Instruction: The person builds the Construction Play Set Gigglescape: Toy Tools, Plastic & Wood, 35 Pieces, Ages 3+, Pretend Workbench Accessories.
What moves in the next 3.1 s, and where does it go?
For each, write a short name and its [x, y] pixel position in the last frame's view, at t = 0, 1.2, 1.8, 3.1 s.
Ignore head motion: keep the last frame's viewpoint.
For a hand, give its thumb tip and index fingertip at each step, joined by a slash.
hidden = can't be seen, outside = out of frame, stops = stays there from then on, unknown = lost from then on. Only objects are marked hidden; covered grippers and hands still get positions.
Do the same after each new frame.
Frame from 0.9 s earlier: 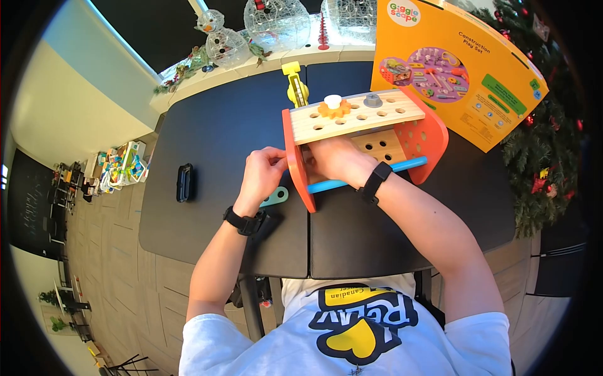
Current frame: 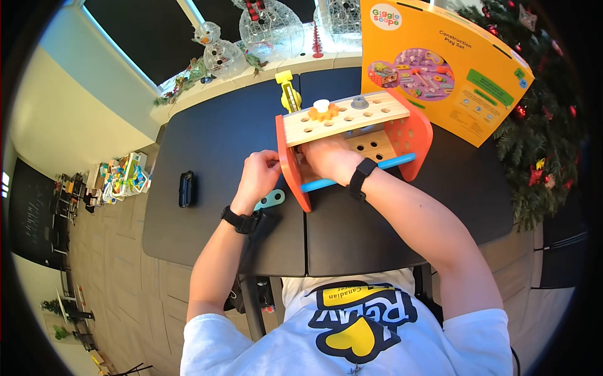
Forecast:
wooden toy workbench with red sides: [352, 137] [349, 124] [346, 139] [329, 135]
teal three-hole strip: [269, 199] [269, 199] [269, 199] [279, 148]
left hand: [283, 161]/[283, 159] [277, 133]/[287, 128] [297, 202]/[284, 144] [273, 162]/[276, 133]
right hand: [305, 153]/[304, 148] [409, 94]/[392, 95] [413, 157]/[411, 120] [396, 148]/[390, 100]

